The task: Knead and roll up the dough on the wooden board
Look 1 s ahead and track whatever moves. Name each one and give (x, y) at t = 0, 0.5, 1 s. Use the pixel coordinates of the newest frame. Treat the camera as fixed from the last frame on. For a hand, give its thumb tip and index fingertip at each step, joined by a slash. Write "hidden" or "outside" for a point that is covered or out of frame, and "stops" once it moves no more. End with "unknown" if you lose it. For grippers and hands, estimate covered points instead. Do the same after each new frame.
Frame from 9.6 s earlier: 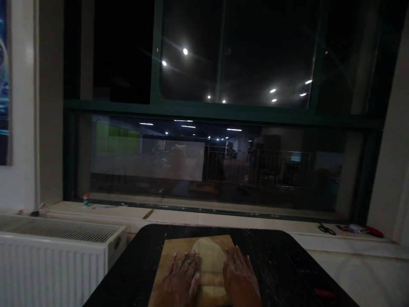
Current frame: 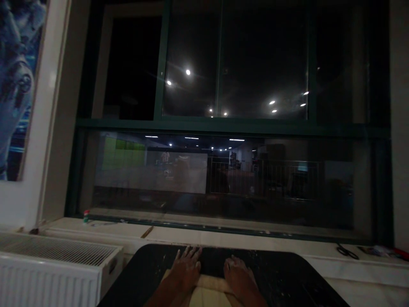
left hand: (196, 263)/(204, 251) outside (195, 284)/(204, 275)

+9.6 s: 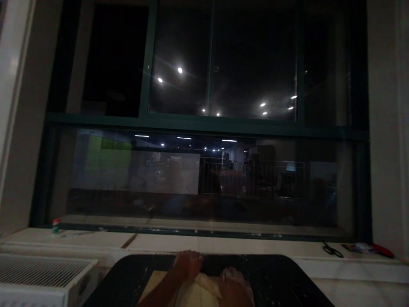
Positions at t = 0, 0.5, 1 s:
wooden rolling pin: hidden (196, 304) outside

